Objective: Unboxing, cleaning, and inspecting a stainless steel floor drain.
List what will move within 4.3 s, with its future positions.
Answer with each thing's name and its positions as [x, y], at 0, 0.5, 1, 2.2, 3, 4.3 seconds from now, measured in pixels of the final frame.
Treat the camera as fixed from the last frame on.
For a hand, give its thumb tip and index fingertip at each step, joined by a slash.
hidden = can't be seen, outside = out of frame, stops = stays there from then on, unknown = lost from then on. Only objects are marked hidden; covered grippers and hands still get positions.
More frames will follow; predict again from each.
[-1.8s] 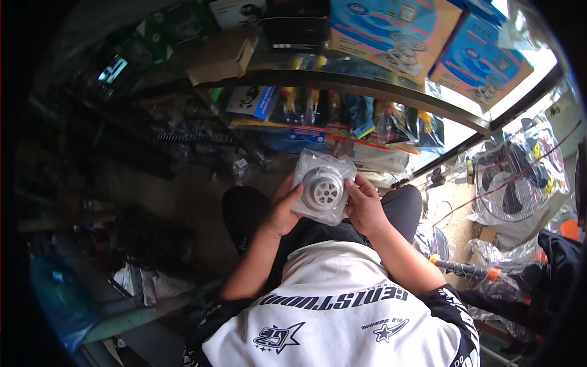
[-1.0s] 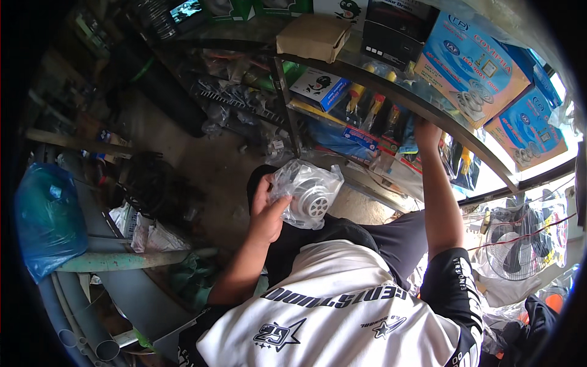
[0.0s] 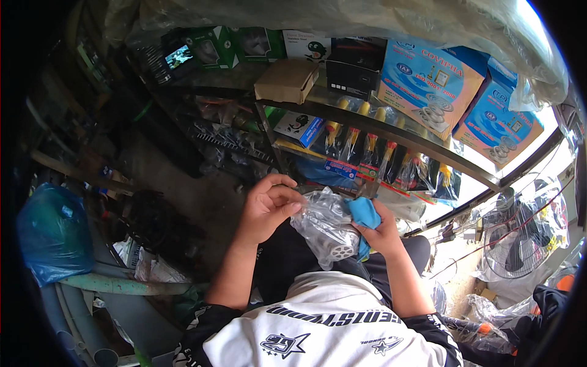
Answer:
steel floor drain in clear plastic bag: [329, 231] [336, 229] [323, 228] [314, 214] [282, 167] [324, 189]
blue cleaning cloth: [364, 216] [375, 223] [389, 196] [363, 190] [313, 188] [358, 202]
left hand: [295, 207]/[293, 183] [312, 227]/[308, 203] [307, 222]/[302, 218] [296, 205]/[313, 201] [273, 183]/[292, 171] [273, 185]/[291, 158]
right hand: [349, 226]/[357, 213] [358, 228]/[369, 215] [434, 202]/[403, 174] [372, 167]/[386, 152] [304, 236]/[303, 217] [363, 197]/[357, 169]

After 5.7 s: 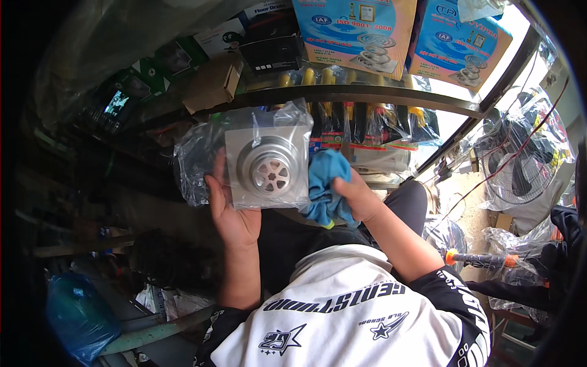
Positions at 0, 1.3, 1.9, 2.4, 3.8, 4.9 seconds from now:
steel floor drain in clear plastic bag: [266, 168] [230, 157] [237, 161] [243, 163] [269, 185] [310, 173]
blue cleaning cloth: [327, 185] [322, 199] [305, 199] [314, 208] [333, 215] [338, 215]
left hand: [200, 180]/[221, 148] [230, 188]/[219, 164] [222, 193]/[230, 164] [200, 186]/[224, 155] [204, 154]/[227, 168] [246, 190]/[255, 174]
right hand: [337, 182]/[311, 168] [311, 194]/[314, 186] [296, 198]/[290, 185] [315, 177]/[303, 173] [347, 161]/[307, 163] [347, 163]/[340, 154]

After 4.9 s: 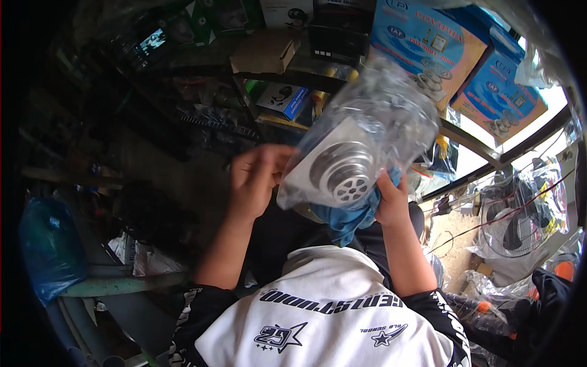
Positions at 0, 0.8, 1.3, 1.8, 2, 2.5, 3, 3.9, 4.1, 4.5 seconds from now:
steel floor drain in clear plastic bag: [343, 168] [357, 181] [330, 209] [339, 221] [339, 207] [356, 196] [358, 192] [322, 217] [288, 238] [267, 227]
blue cleaning cloth: [353, 216] [354, 231] [379, 225] [385, 224] [384, 228] [422, 186] [419, 192] [368, 226] [326, 229] [327, 225]
left hand: [279, 165]/[290, 152] [336, 204]/[327, 159] [306, 200]/[313, 189] [317, 225]/[333, 205] [288, 205]/[304, 178] [310, 201]/[305, 190] [295, 191]/[300, 181] [288, 191]/[294, 180] [279, 185]/[296, 180] [266, 187]/[285, 183]
right hand: [377, 169]/[371, 159] [378, 201]/[375, 178] [421, 248]/[385, 194] [371, 219]/[380, 197] [381, 210]/[385, 188] [403, 204]/[404, 176] [404, 195]/[411, 168] [362, 258]/[361, 239] [338, 288]/[329, 250] [327, 255]/[325, 238]

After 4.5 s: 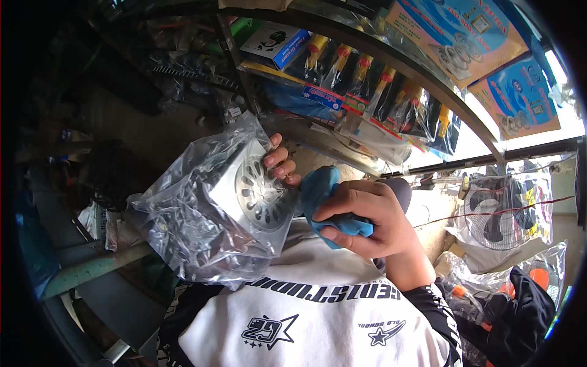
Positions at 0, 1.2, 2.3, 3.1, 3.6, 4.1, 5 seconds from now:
steel floor drain in clear plastic bag: [248, 195] [313, 147] [320, 140] [312, 147] [336, 147] [306, 119] [299, 185]
blue cleaning cloth: [328, 202] [362, 189] [381, 178] [363, 187] [377, 184] [401, 154] [351, 170]
left hand: [248, 144]/[272, 141] [255, 143]/[286, 131] [254, 133]/[281, 110] [234, 117]/[278, 98] [295, 156]/[316, 141] [288, 141]/[293, 137] [290, 165]/[271, 125]
right hand: [326, 240]/[325, 218] [375, 137]/[372, 127] [406, 125]/[398, 114] [386, 130]/[376, 120] [397, 126]/[381, 116] [334, 250]/[324, 190] [338, 188]/[340, 173]

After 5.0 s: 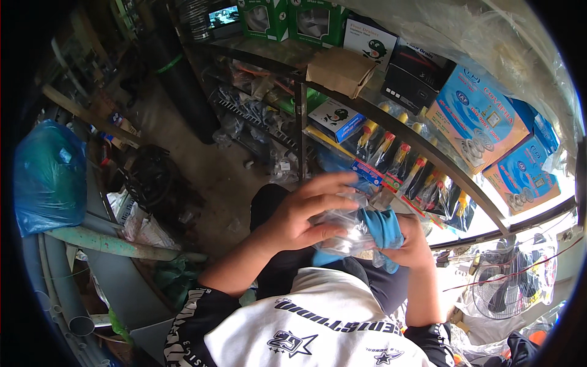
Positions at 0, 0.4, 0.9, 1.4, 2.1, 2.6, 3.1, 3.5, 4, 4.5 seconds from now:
steel floor drain in clear plastic bag: [344, 234] [344, 232] [342, 222] [323, 198] [336, 215] [321, 203] [333, 202] [324, 198] [333, 191] [337, 191]
blue cleaning cloth: [382, 231] [387, 227] [394, 212] [388, 225] [353, 242] [340, 233] [351, 227] [383, 201] [366, 211] [371, 214]
left hand: [344, 217]/[339, 187] [334, 230]/[329, 212] [339, 234]/[339, 197] [315, 192]/[312, 177] [328, 240]/[338, 188] [299, 178]/[309, 179] [328, 199]/[331, 177] [297, 173]/[316, 173] [313, 174]/[338, 175] [350, 214]/[338, 172]
right hand: [370, 244]/[373, 232] [374, 242]/[375, 230] [380, 233]/[385, 204] [329, 264]/[342, 216] [368, 234]/[350, 221] [347, 228]/[357, 212] [357, 225]/[355, 215] [413, 187]/[390, 174] [331, 233]/[345, 203] [350, 229]/[369, 195]

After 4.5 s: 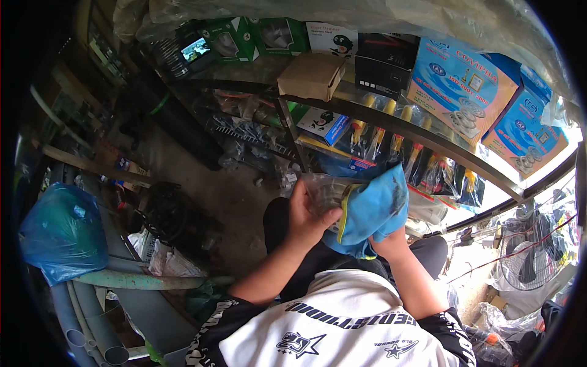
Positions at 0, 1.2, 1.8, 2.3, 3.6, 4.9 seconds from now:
steel floor drain in clear plastic bag: [328, 197] [226, 206] [254, 226] [251, 229] [309, 221] [306, 234]
blue cleaning cloth: [371, 211] [398, 155] [406, 157] stops
small white and blue product box: [323, 123] [323, 123] [322, 123] [325, 129] [325, 245] [326, 213]
left hand: [344, 217]/[328, 177] [208, 207]/[224, 202] [231, 228]/[245, 214] [222, 230]/[235, 217] [278, 214]/[285, 213] [267, 221]/[281, 222]
right hand: [353, 230]/[366, 193] [424, 143]/[416, 142] [316, 130]/[347, 122] [322, 144]/[340, 134] [334, 260]/[335, 228] [313, 266]/[312, 219]

